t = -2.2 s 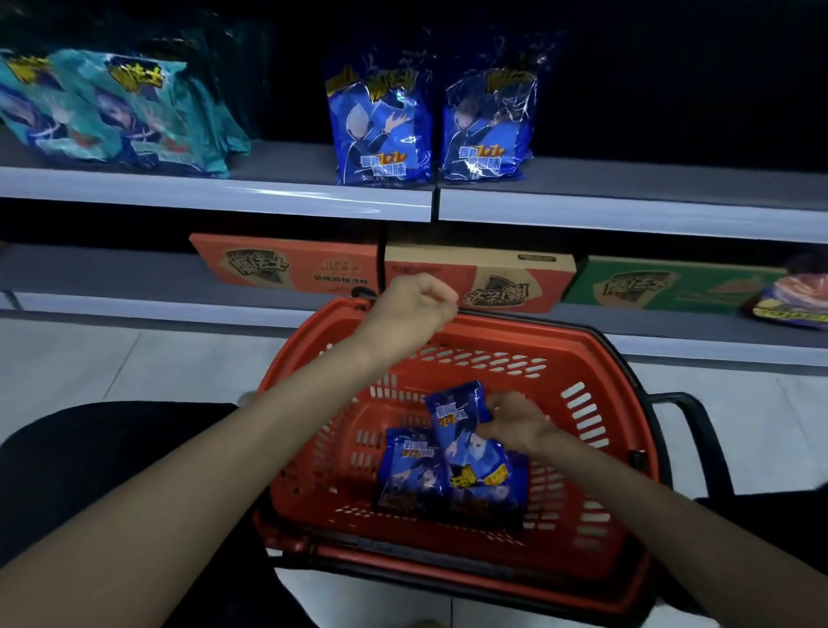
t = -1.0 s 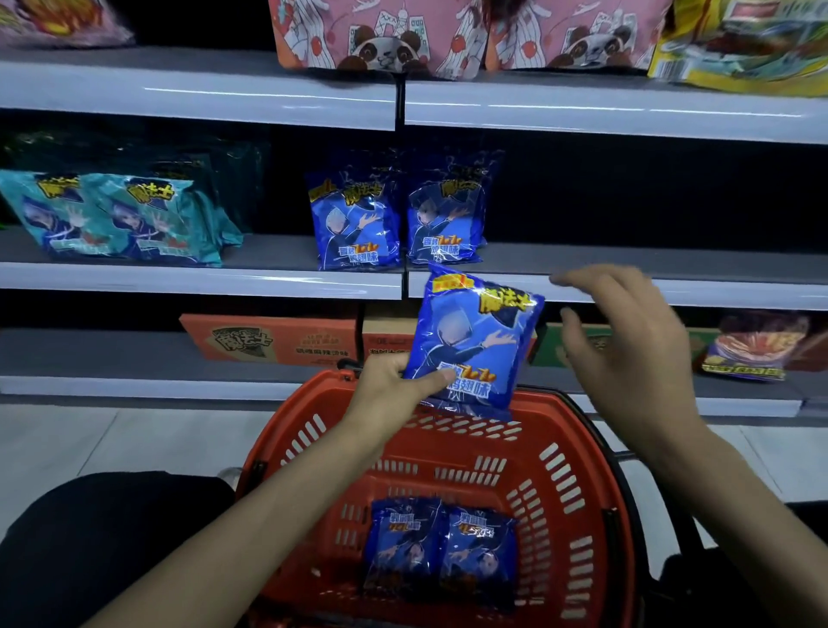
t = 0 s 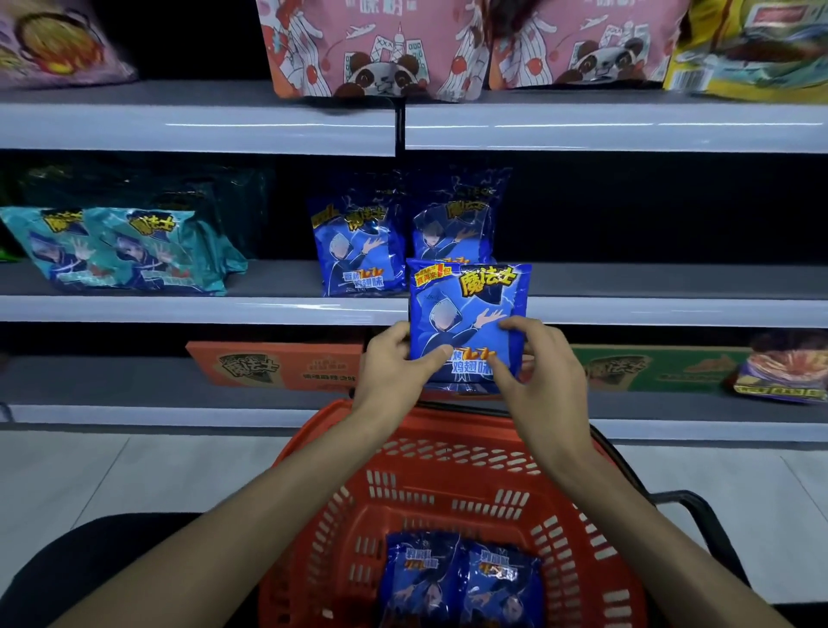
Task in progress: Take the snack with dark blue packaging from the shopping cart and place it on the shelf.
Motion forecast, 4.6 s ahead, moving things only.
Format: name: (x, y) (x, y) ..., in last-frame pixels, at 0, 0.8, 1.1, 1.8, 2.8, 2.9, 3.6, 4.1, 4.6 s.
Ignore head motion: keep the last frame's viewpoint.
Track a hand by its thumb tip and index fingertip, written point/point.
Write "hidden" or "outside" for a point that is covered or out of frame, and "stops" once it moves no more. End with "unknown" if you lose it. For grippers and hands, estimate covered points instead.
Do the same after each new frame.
dark blue snack bag: (467, 324) (447, 237) (446, 234) (448, 241) stops
dark blue snack bag: (420, 578) (420, 578) (420, 578) (420, 578) (420, 578) (420, 578) (423, 581) (425, 582) (442, 531)
left hand: (447, 349)/(438, 336) (435, 251)/(410, 265) (435, 245)/(407, 256) (413, 259)/(399, 252) (434, 367)/(432, 361) (438, 380)/(438, 375) (433, 424)/(430, 427) (425, 431)/(424, 436) (435, 467)/(422, 444)
right hand: (492, 356)/(502, 323) (460, 276)/(465, 236) (457, 271)/(461, 236) (457, 278)/(469, 245) (474, 427)/(478, 391) (472, 453)/(475, 423) (444, 548)/(447, 538) (437, 553)/(435, 546) (454, 513)/(456, 497)

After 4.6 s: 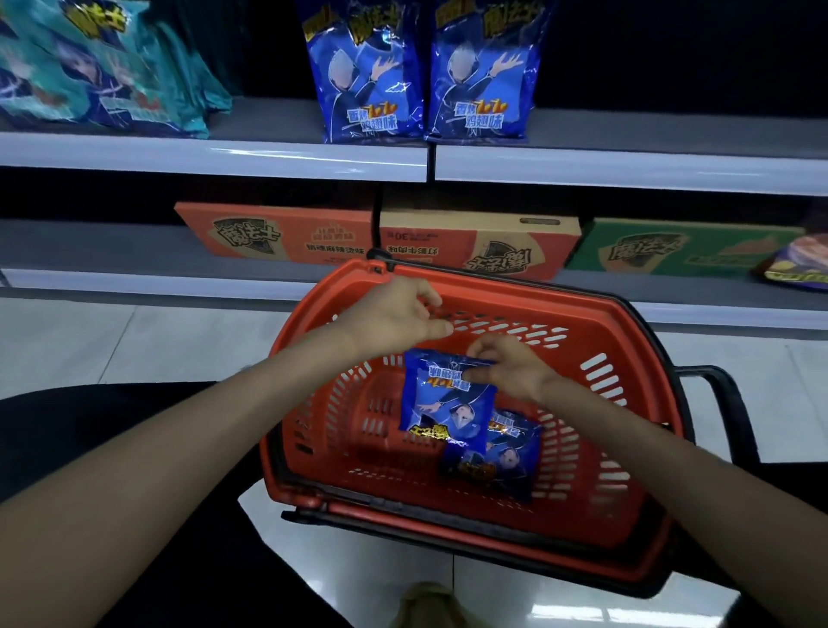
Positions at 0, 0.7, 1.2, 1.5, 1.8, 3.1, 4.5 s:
dark blue snack bag: (446, 400) (489, 269) (475, 219) (481, 215) (500, 190) (365, 81) (366, 73)
left hand: (454, 331)/(439, 310) (478, 294)/(469, 280) (493, 259)/(492, 245) (486, 257)/(483, 242) (440, 237)/(413, 197) (351, 96)/(321, 83) (356, 74)/(305, 54)
right hand: (466, 379)/(469, 365) (538, 228)/(557, 167) (501, 262)/(487, 262) (505, 243)/(497, 233) (520, 215)/(522, 193) (379, 100)/(411, 77) (372, 78)/(421, 40)

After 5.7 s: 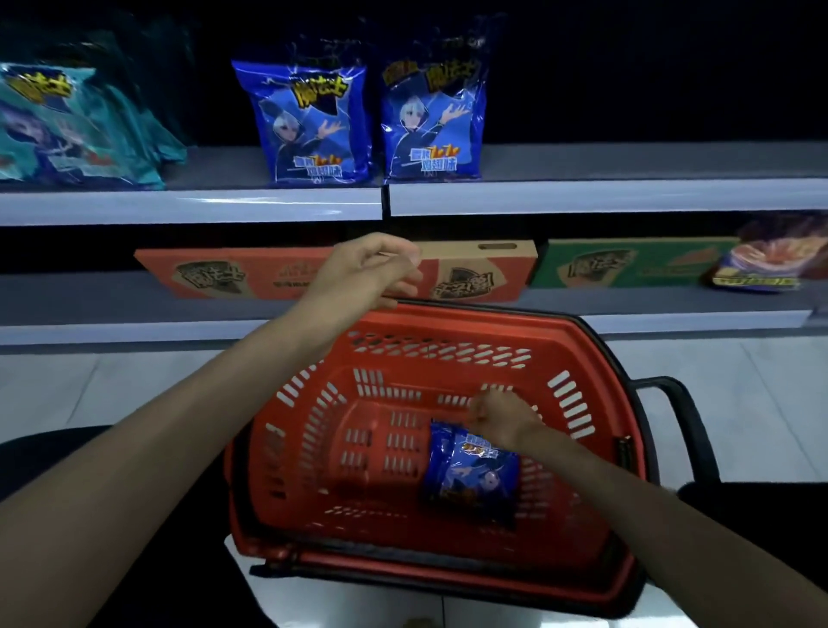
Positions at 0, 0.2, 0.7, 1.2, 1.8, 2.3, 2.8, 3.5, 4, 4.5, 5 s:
dark blue snack bag: (474, 467) (472, 469) (470, 471) (469, 435) (470, 317) (472, 274) (453, 266) (449, 252) (449, 219) (439, 120) (436, 119)
left hand: (415, 256)/(420, 255) (417, 256)/(424, 257) (425, 261)/(430, 263) (446, 289)/(448, 294) (404, 261)/(402, 281) (458, 307)/(437, 284) (424, 289)/(419, 266) (419, 262)/(414, 238) (421, 216)/(408, 204) (424, 134)/(401, 126) (419, 134)/(397, 121)
right hand: (465, 425)/(469, 426) (473, 451)/(481, 436) (479, 465)/(477, 432) (475, 430)/(481, 400) (498, 343)/(485, 317) (482, 312)/(470, 297) (466, 308)/(455, 296) (499, 274)/(509, 240) (467, 233)/(485, 205) (458, 132)/(477, 111) (451, 129)/(475, 113)

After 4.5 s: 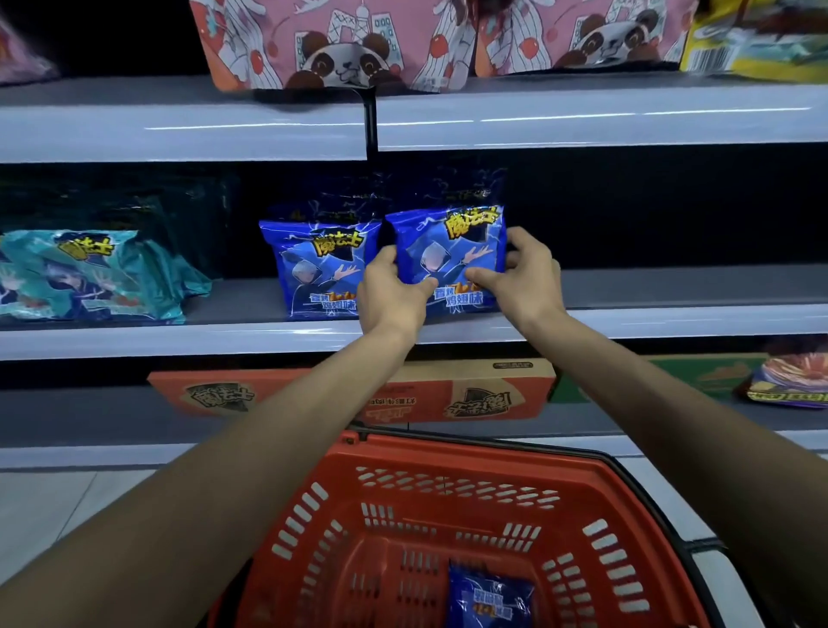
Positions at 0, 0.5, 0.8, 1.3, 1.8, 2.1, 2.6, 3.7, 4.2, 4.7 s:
dark blue snack bag: (490, 599) (490, 599) (490, 599) (490, 599) (490, 599) (490, 599) (490, 599) outside (496, 507) (476, 374)
left hand: (435, 274)/(412, 267) (430, 270)/(409, 259) (427, 276)/(406, 271) (428, 277)/(406, 275) (440, 259)/(415, 252) (446, 283)/(393, 247) (379, 380)/(382, 363) (385, 389)/(396, 394) (384, 404)/(395, 410) (398, 453)/(391, 414)
right hand: (467, 271)/(485, 253) (461, 266)/(483, 252) (461, 277)/(478, 255) (460, 281)/(482, 266) (461, 262)/(490, 254) (480, 260)/(537, 239) (503, 401)/(511, 390) outside/(480, 589) (494, 524)/(502, 505) (480, 421)/(460, 395)

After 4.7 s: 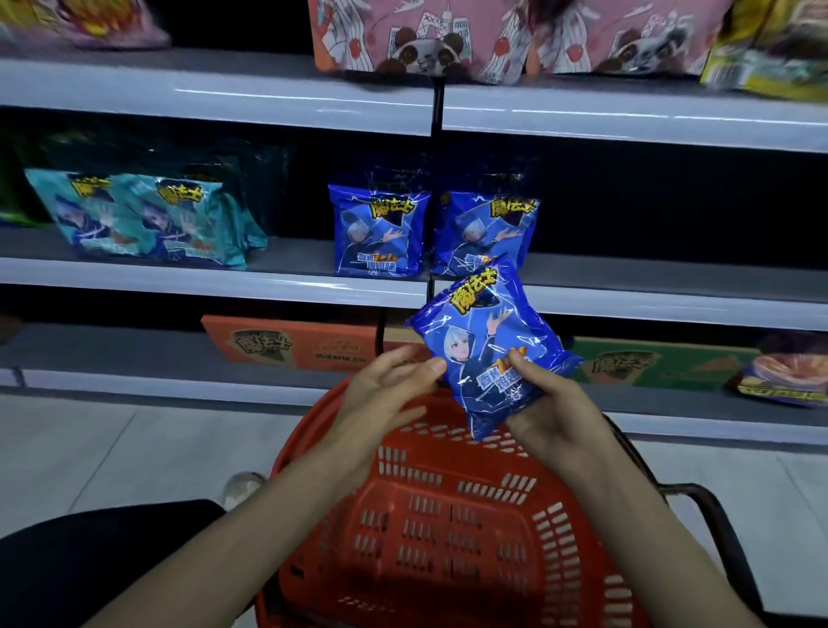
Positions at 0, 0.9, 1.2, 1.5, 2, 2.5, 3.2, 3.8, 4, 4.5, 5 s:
dark blue snack bag: (492, 344) (401, 307) (388, 251) (388, 236) (387, 237) (382, 239) (379, 232) (458, 240) (490, 235) (489, 232) (484, 241)
left hand: (442, 367)/(430, 349) (365, 312)/(367, 289) (367, 267)/(356, 240) (369, 246)/(354, 221) (370, 246)/(348, 227) (366, 252)/(349, 235) (359, 212)/(346, 217) (435, 233)/(422, 222) (472, 222)/(450, 227) (478, 218)/(454, 214) (475, 227)/(448, 217)
right hand: (503, 358)/(487, 341) (401, 329)/(417, 305) (385, 269)/(405, 260) (382, 253)/(405, 242) (384, 252)/(409, 245) (383, 255)/(420, 234) (374, 221)/(403, 239) (460, 245)/(481, 238) (494, 244)/(514, 228) (502, 234)/(519, 219) (495, 246)/(517, 243)

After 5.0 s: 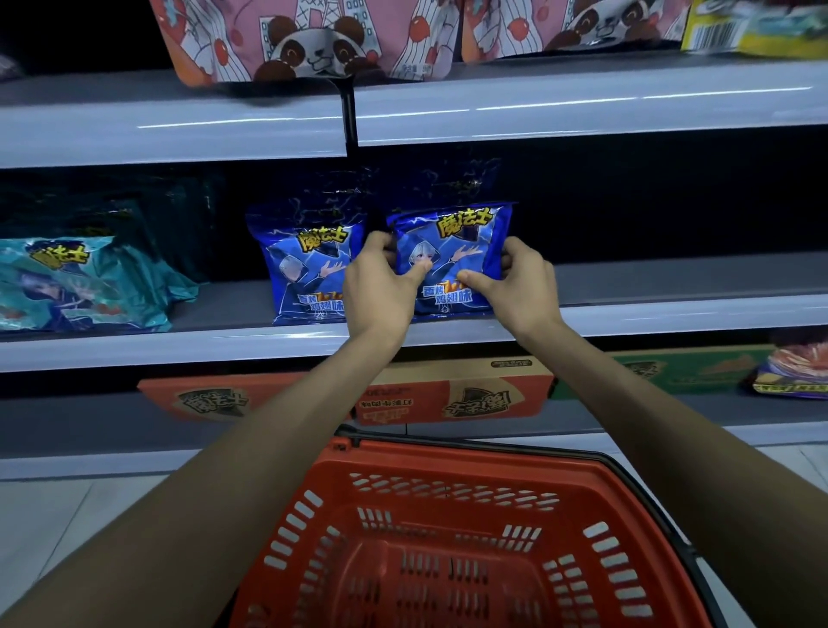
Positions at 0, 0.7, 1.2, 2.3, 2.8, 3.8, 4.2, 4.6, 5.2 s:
dark blue snack bag: (449, 260) (442, 278) (327, 252) (327, 275) (317, 273) (316, 283) (314, 278) (308, 268) (310, 268)
left hand: (430, 253)/(397, 243) (399, 265)/(384, 262) (321, 293)/(291, 275) (308, 279)/(277, 275) (292, 265)/(273, 276) (272, 313)/(250, 284) (273, 285)/(258, 278) (268, 238)/(257, 289) (276, 224)/(274, 266)
right hand: (458, 271)/(483, 263) (452, 276)/(476, 264) (341, 251)/(369, 244) (330, 288)/(365, 291) (317, 283)/(352, 269) (320, 286)/(359, 253) (317, 276)/(357, 261) (310, 257)/(349, 261) (312, 233)/(350, 259)

